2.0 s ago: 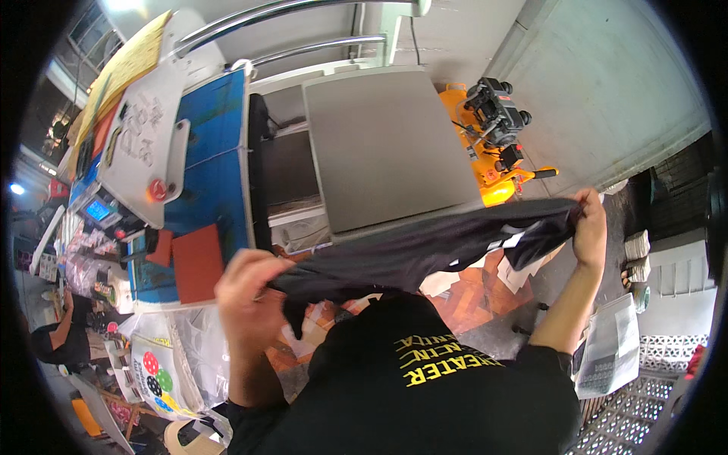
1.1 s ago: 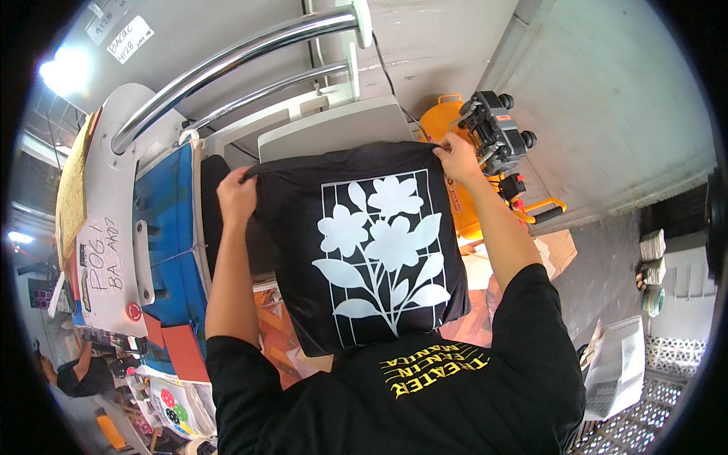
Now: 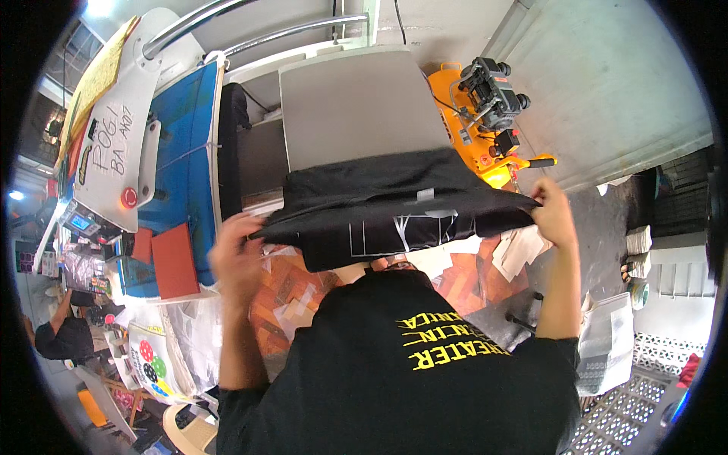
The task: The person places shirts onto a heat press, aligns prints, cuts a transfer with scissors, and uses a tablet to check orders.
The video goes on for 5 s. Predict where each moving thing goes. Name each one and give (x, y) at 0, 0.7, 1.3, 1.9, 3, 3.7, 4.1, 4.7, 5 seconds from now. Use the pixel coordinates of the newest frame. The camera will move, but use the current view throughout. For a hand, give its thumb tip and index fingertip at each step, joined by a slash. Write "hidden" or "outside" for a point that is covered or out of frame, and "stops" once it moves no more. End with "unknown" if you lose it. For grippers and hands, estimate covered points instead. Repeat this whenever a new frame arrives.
black T-shirt with white flower print: (387, 216) (367, 161) (363, 175) (374, 172) (375, 156) (359, 167) (355, 185) (361, 171) (373, 161)
left hand: (259, 239)/(257, 229) (213, 55)/(210, 56) (286, 94)/(274, 80) (308, 257)/(302, 257) (327, 263)/(317, 247) (339, 127)/(340, 113) (317, 75)/(313, 70) (305, 233)/(294, 224) (308, 247)/(303, 255)
right hand: (532, 205)/(535, 194) (477, 43)/(473, 38) (416, 61)/(427, 50) (483, 220)/(484, 226) (476, 204)/(486, 196) (388, 105)/(394, 89) (360, 70)/(365, 59) (461, 180)/(455, 190) (477, 200)/(473, 212)

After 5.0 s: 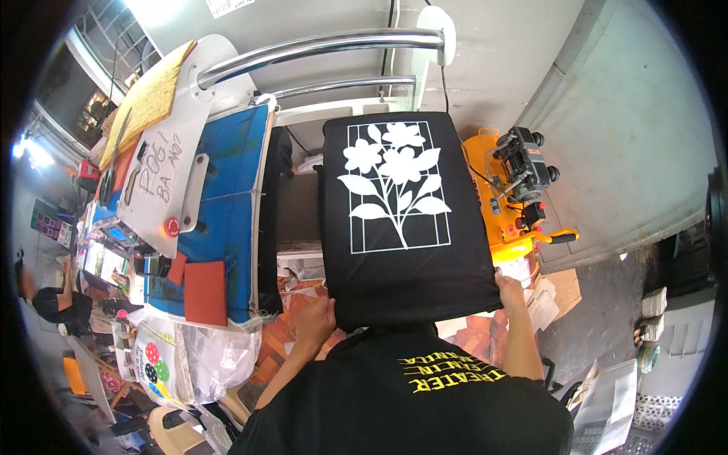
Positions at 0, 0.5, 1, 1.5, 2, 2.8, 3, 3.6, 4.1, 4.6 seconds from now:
black T-shirt with white flower print: (404, 222) (396, 198) stops
blue and white heat press head: (191, 193) (191, 193) (195, 191) (228, 182) (294, 171) (400, 146) (405, 156) (313, 194) stops
black T-shirt with text transfer: (271, 216) (271, 216) (271, 216) (271, 216) (271, 216) (271, 216) (263, 214) (257, 224) (250, 214) outside
left hand: (334, 301)/(327, 307) (210, 290)/(203, 279) (175, 249)/(157, 249) (227, 265)/(208, 253) (154, 325)/(142, 315) (178, 300)/(171, 291) (168, 279)/(154, 267) (180, 274)/(194, 278) (153, 325)/(161, 313) unknown
right hand: (496, 274)/(492, 285) (467, 291)/(484, 270) (462, 299)/(484, 278) (380, 329)/(374, 320) (319, 207)/(371, 168) (496, 169)/(530, 168) (519, 186)/(550, 182) (294, 279)/(303, 269) (209, 292)/(214, 253) unknown

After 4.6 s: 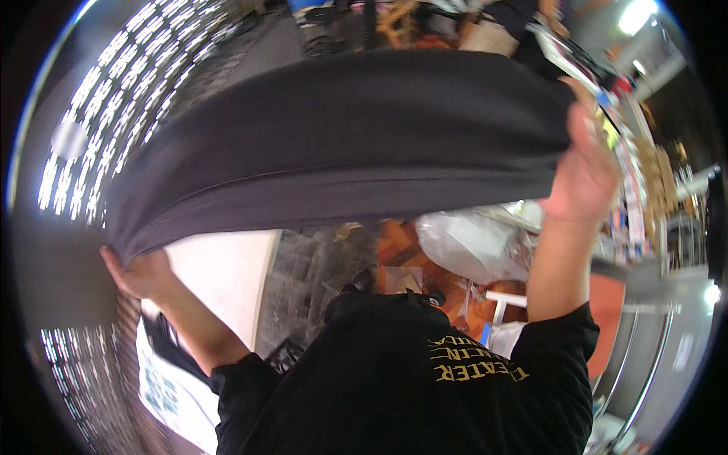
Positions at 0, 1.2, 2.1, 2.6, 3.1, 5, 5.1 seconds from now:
black T-shirt with text transfer: (353, 142) (206, 275) hidden hidden hidden hidden hidden
"This is my Olympics" transfer sheet: (481, 147) (481, 147) (485, 144) (503, 116) (486, 126) (492, 134) (492, 134)
white T-shirt: hidden hidden hidden (459, 160) (515, 211) (530, 327) (530, 331)
left hand: (121, 239)/(128, 208) (224, 234)/(211, 232) (483, 197)/(481, 182) (480, 103)/(479, 99) (482, 168)/(484, 156) (571, 289)/(566, 277) (572, 288)/(567, 273)
right hand: (575, 127)/(558, 88) (474, 302)/(477, 303) (501, 214)/(493, 220) (502, 172)/(504, 179) (543, 212)/(536, 201) (504, 382)/(508, 384) (506, 384)/(509, 387)

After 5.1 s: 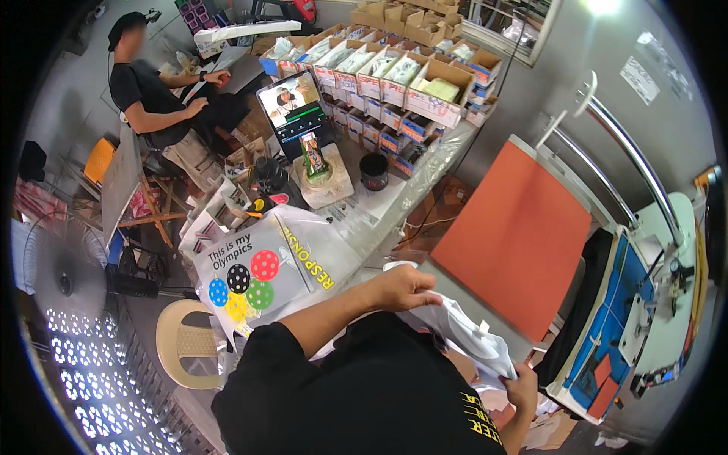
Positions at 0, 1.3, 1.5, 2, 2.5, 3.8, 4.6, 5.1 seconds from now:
white T-shirt: (466, 332) (476, 309) (483, 305) (484, 275) (486, 275) (477, 283) stops
small red square pad: (602, 370) (602, 370) (602, 370) (602, 370) (602, 370) (606, 389) (493, 226) (525, 208)
left hand: (436, 306)/(419, 295) (412, 243)/(416, 237) (410, 216)/(402, 216) (431, 222)/(427, 224) (418, 209)/(418, 214) (406, 211)/(405, 203) (495, 212)/(497, 209) (523, 194)/(525, 188)
right hand: (500, 378)/(508, 373) (562, 358)/(557, 359) (580, 358)/(576, 365) (542, 320)/(536, 321) (552, 339)/(547, 338) (610, 387)/(609, 391) (534, 254)/(542, 244) (524, 250)/(533, 240)

